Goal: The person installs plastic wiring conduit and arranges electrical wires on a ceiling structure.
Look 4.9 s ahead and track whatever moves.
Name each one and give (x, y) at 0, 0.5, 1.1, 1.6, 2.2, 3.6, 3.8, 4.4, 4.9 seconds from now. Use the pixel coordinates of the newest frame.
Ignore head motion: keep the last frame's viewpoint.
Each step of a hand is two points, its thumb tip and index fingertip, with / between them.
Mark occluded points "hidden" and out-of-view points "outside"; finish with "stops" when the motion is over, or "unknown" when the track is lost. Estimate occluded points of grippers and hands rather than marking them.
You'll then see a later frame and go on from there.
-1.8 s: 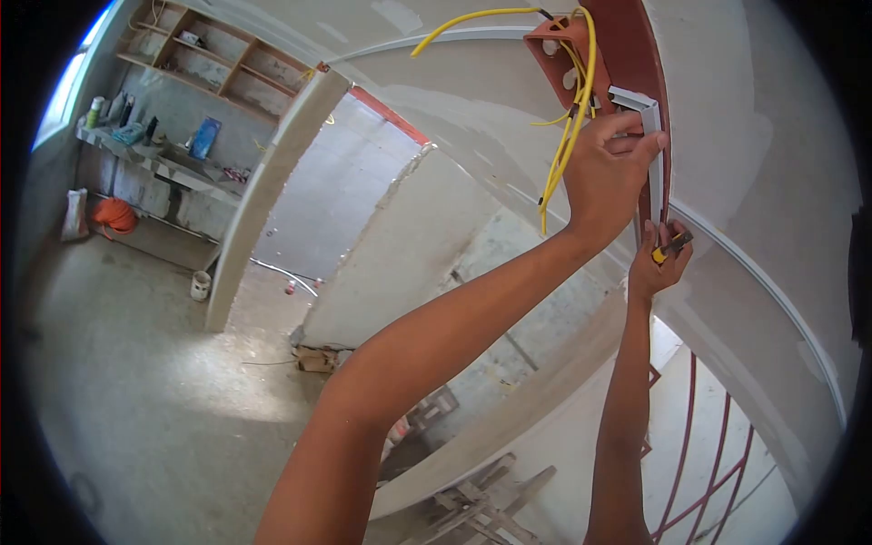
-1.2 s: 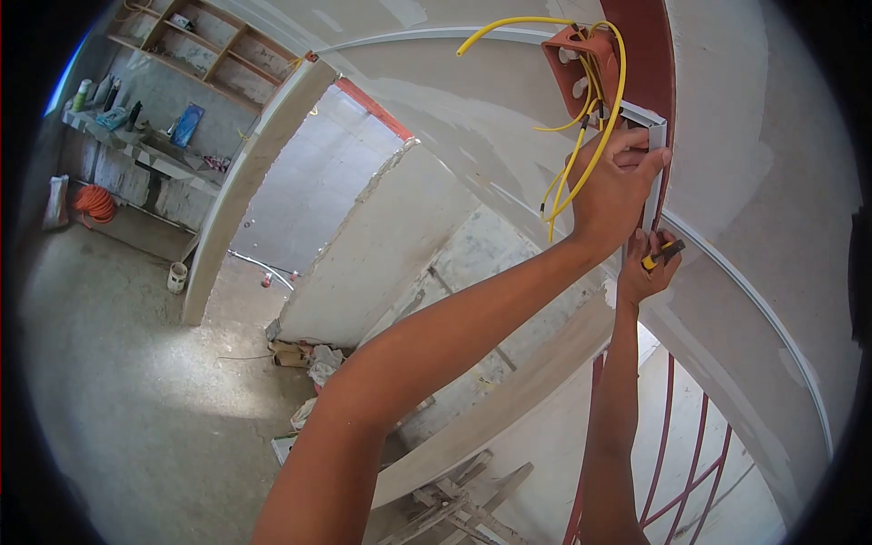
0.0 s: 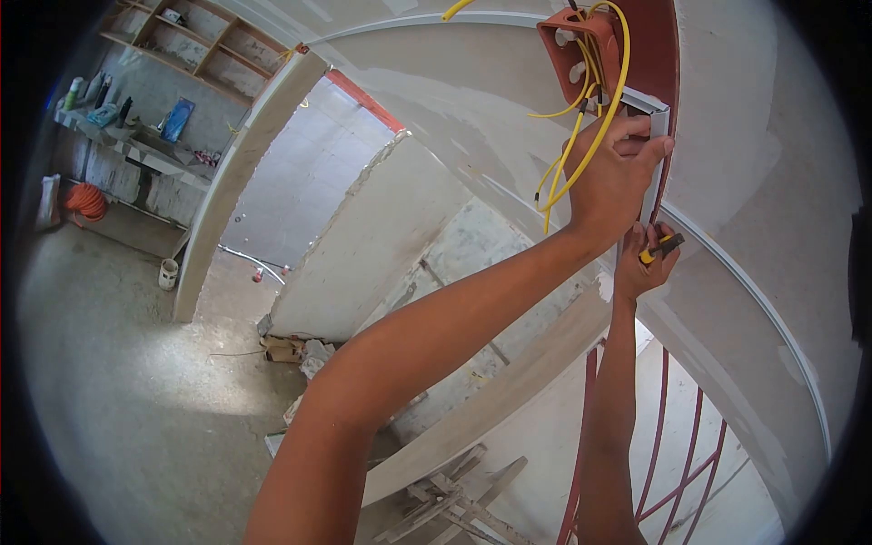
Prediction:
white plastic conduit piece with bent end: (655, 169) (656, 169) (655, 168) (653, 165) (653, 163) (652, 163) (652, 163) (646, 163) (638, 159)
left hand: (672, 144)/(647, 128) (670, 144)/(646, 129) (668, 143)/(646, 128) (670, 143)/(646, 126) (671, 143)/(644, 125) (678, 140)/(647, 128) (679, 138)/(649, 124) (673, 141)/(637, 118) (669, 186)/(643, 168)

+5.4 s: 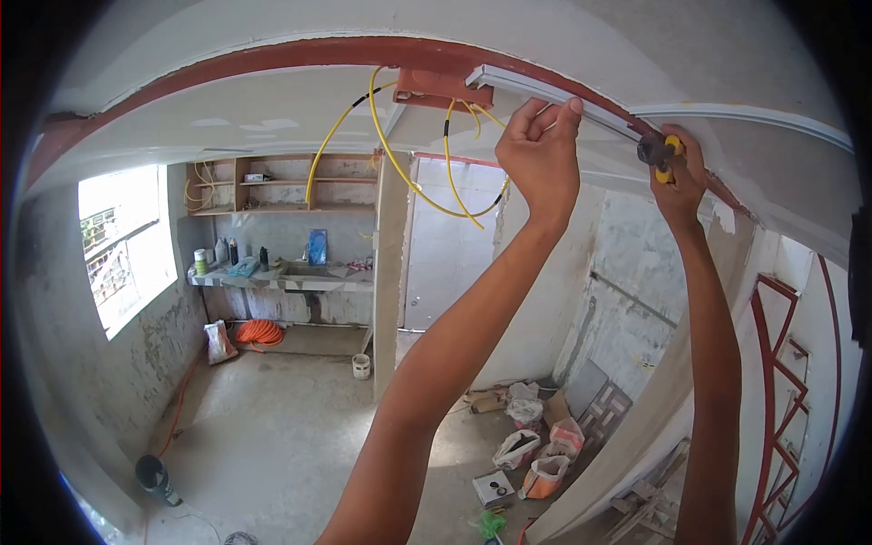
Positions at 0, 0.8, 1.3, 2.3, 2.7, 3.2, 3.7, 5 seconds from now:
snips with yellow and black handles: (662, 157) (639, 286) (612, 193) (604, 170) (603, 169) (613, 172) (614, 172) (619, 188)
left hand: (576, 104)/(548, 104) (585, 104)/(556, 104) (584, 104)/(552, 104) (549, 82)/(542, 99) (523, 76)/(512, 90) stops
right hand: (656, 154)/(662, 150) (628, 276)/(630, 276) (639, 147)/(625, 153) (623, 123)/(617, 131) (626, 122)/(620, 130) (630, 124)/(622, 130) (629, 126)/(620, 132) (658, 144)/(628, 150)

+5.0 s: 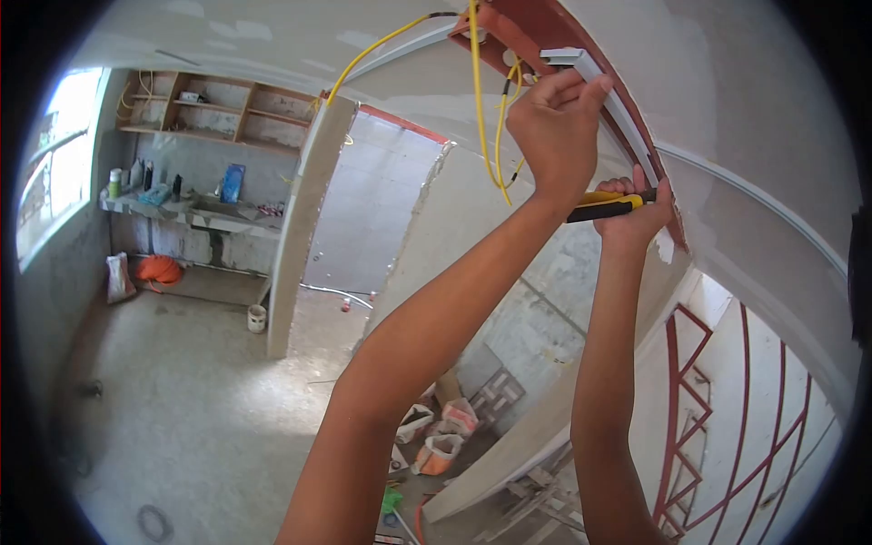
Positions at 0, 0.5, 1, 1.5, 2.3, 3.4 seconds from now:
white plastic conduit piece with bent end: (621, 116) (627, 118) (628, 120) (628, 121) (628, 121) (478, 427)
snips with yellow and black handles: (617, 203) (669, 227) (649, 200) (650, 195) (649, 193) (519, 432)
left hand: (610, 80)/(587, 83) (612, 83)/(580, 79) (620, 89)/(577, 78) (622, 91)/(573, 74) (622, 92)/(578, 77) (479, 435)/(486, 416)
right hand: (666, 179)/(637, 174) (658, 199)/(679, 201) (641, 175)/(658, 175) (642, 170)/(660, 169) (640, 170)/(658, 170) (509, 433)/(508, 419)

